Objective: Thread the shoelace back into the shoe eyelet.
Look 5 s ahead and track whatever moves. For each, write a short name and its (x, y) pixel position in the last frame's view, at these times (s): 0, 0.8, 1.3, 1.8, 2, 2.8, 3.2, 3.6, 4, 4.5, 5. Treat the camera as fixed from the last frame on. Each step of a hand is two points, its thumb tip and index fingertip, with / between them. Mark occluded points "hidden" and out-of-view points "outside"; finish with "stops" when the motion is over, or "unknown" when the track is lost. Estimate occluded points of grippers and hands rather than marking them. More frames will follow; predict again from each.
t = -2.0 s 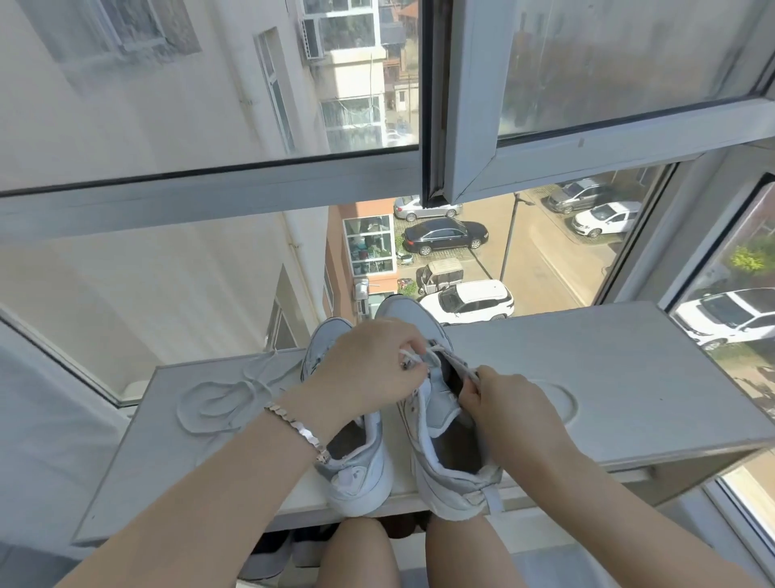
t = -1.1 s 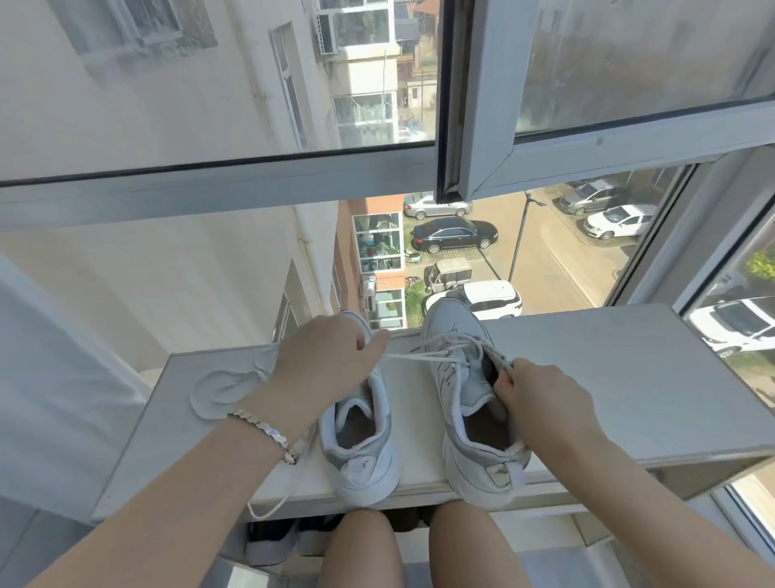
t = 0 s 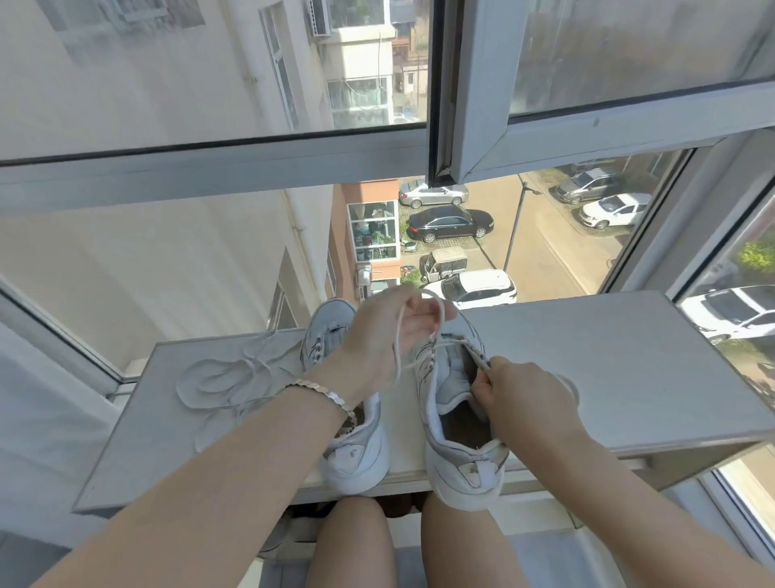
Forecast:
white sneaker: (460, 412) (448, 416) (443, 415) stops
white shoelace: (424, 327) (426, 355) (434, 344) (423, 351) (459, 339) (476, 332) (431, 348) (459, 342) (427, 342) (441, 337) (426, 351)
left hand: (423, 290)/(426, 310) (435, 355)/(422, 356) (424, 353)/(418, 350) (423, 358)/(415, 352) (425, 357)/(417, 358) (422, 354)/(413, 360) (422, 358)/(413, 363) (418, 360)/(413, 359) (425, 352)/(411, 367) (422, 354)/(415, 359) (421, 355)/(416, 360)
right hand: (482, 358)/(493, 377) (431, 350)/(414, 340) (446, 320)/(448, 328) (422, 337)/(421, 339) (482, 317)/(468, 324) (508, 300)/(500, 303) (420, 345)/(418, 335) (479, 300)/(474, 309) (435, 326)/(428, 310) (447, 328)/(453, 334) (424, 348)/(413, 347)

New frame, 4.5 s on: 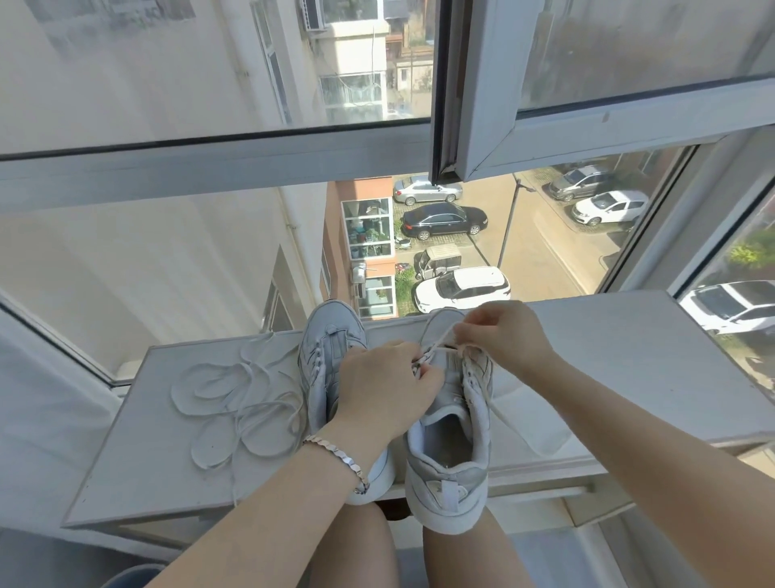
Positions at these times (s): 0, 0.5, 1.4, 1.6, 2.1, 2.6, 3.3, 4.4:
white shoelace: (446, 338) (431, 353) (431, 355) (432, 353) (445, 346) (509, 376) (445, 345) (430, 323)
left hand: (429, 357)/(420, 362) (427, 358)/(420, 362) (438, 364)/(437, 349) (438, 371)/(436, 353) (427, 368)/(421, 358) (432, 360)/(427, 354) (417, 322)/(428, 335) (423, 284)/(388, 305)
right hand: (452, 329)/(458, 335) (428, 350)/(416, 348) (435, 347)/(426, 349) (434, 346)/(427, 350) (445, 330)/(436, 341) (518, 358)/(540, 379) (465, 381)/(478, 372) (460, 370)/(476, 382)

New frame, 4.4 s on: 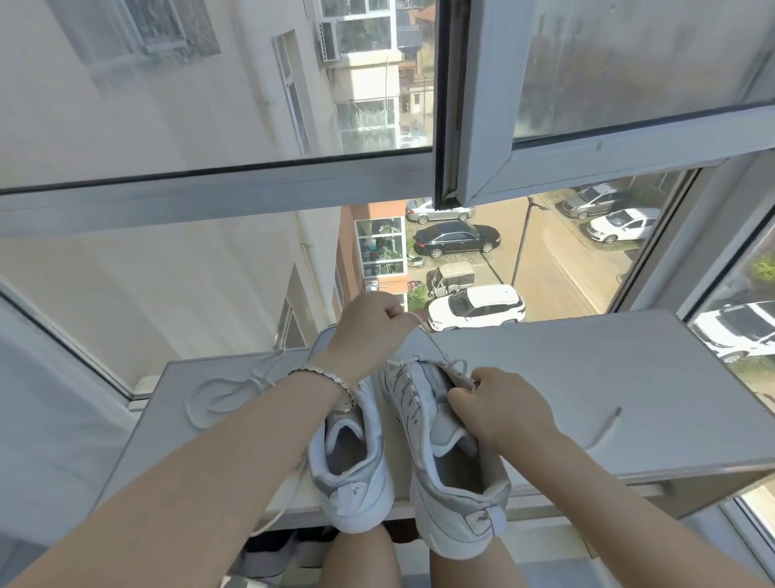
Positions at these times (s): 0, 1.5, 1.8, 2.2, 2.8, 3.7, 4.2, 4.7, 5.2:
white sneaker: (448, 441) (446, 448) (443, 451) (443, 452) (441, 446) (438, 459) (456, 441) stops
white shoelace: (431, 342) (439, 353) (400, 347) (446, 375) (425, 356) (434, 371) (391, 378) (417, 366) (421, 365)
left hand: (425, 303)/(391, 323) (418, 325)/(416, 338) (337, 314)/(349, 319) (431, 353)/(435, 362) (382, 335)/(398, 343) (403, 339)/(408, 347) (344, 330)/(335, 339) (434, 370)/(417, 373) (430, 368)/(424, 377)
right hand: (461, 387)/(477, 400) (455, 394)/(475, 406) (443, 393)/(459, 402) (447, 396)/(472, 380) (453, 392)/(473, 406) (443, 392)/(457, 404) (458, 368)/(473, 375) (421, 355)/(419, 359) (433, 356)/(407, 350)

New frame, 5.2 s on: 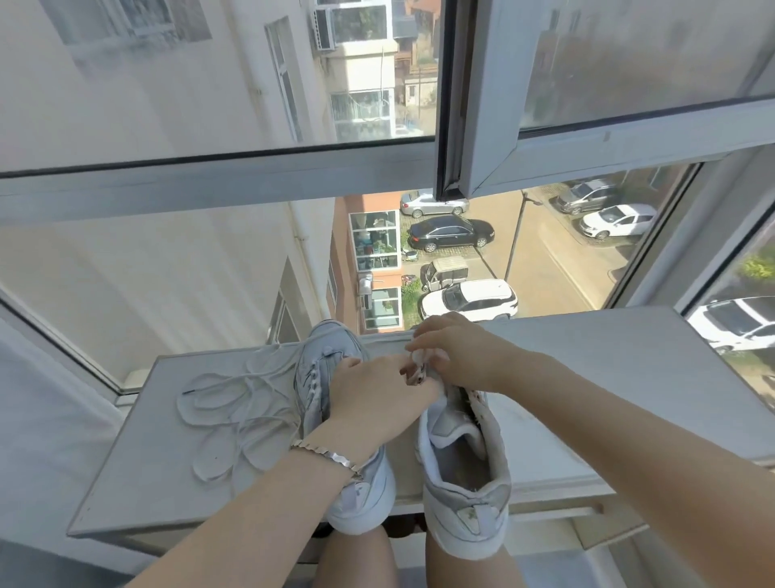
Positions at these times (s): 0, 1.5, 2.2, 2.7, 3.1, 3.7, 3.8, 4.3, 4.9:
white shoelace: (420, 361) (437, 356) (477, 343) (441, 370) (474, 342) (465, 357) (486, 345) (446, 371) (462, 350)
left hand: (430, 365)/(424, 374) (447, 382)/(431, 379) (437, 379)/(440, 374) (437, 377)/(439, 377) (434, 384)/(435, 390) (434, 387)/(434, 390) (435, 387)/(434, 390) (436, 386)/(433, 390) (434, 384)/(428, 395)
right hand: (433, 352)/(406, 346) (464, 341)/(430, 331) (536, 323)/(528, 323) (446, 344)/(445, 346) (507, 323)/(497, 312) (486, 334)/(483, 324) (527, 324)/(522, 312) (445, 356)/(448, 355) (467, 317)/(464, 326)

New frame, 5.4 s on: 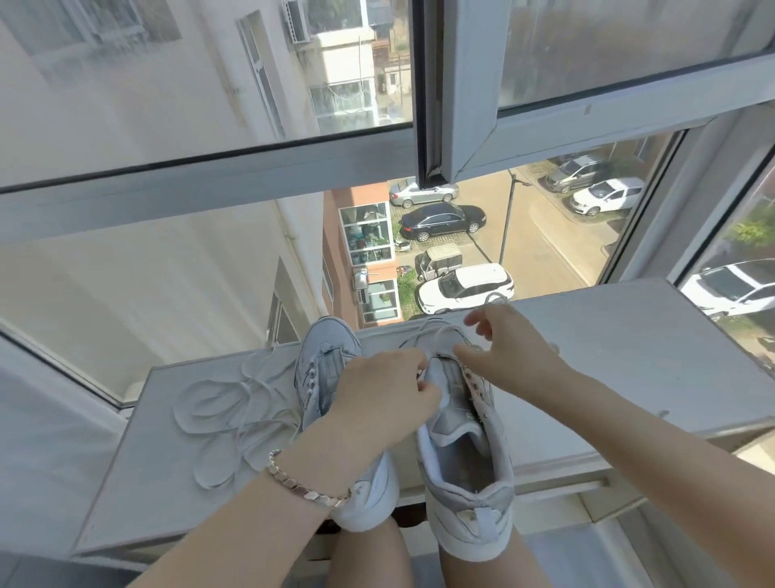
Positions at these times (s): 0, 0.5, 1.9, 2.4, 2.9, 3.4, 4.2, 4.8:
white shoelace: (460, 333) (462, 344) (500, 344) (551, 368) (438, 361) (437, 363) (452, 363) (484, 369)
left hand: (428, 370)/(432, 359) (424, 354)/(432, 352) (424, 358)/(428, 366) (425, 359)/(422, 366) (417, 366)/(419, 379) (419, 363)/(424, 356) (415, 366)/(416, 374) (419, 365)/(426, 368)
right hand: (456, 339)/(460, 318) (471, 340)/(482, 356) (526, 312)/(570, 344) (582, 339)/(624, 392) (432, 355)/(438, 350) (432, 358)/(449, 367) (443, 352)/(446, 340) (467, 331)/(474, 347)

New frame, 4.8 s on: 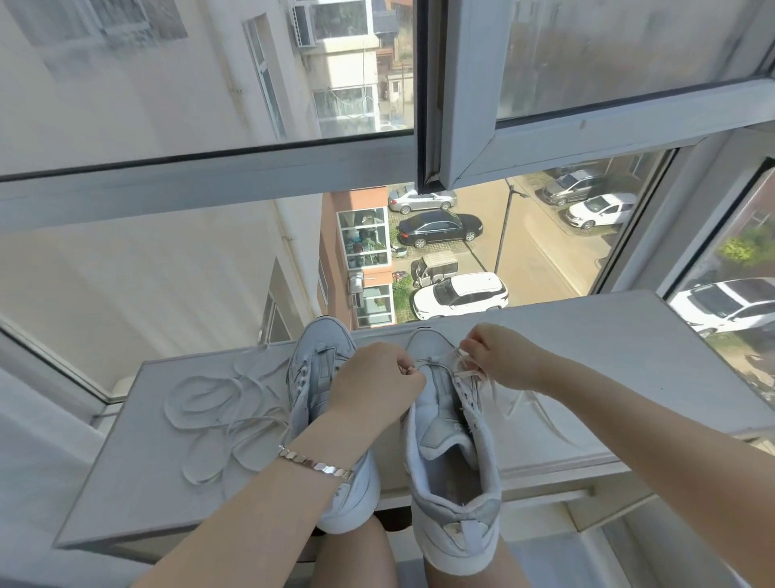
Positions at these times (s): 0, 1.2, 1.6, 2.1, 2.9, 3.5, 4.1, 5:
white shoelace: (475, 373) (515, 378) (481, 386) (486, 363) (504, 381) (500, 376) (498, 391) (501, 396)
left hand: (412, 367)/(418, 370) (430, 353)/(435, 359) (472, 378)/(456, 379) (469, 381)/(456, 386) (469, 383)/(458, 386) (465, 382)/(454, 391) stops
right hand: (460, 336)/(466, 352) (509, 337)/(503, 346) (450, 348)/(456, 361) (468, 309)/(481, 326) (479, 329)/(481, 306) (484, 330)/(486, 338) (446, 365)/(452, 363) (452, 353)/(448, 354)

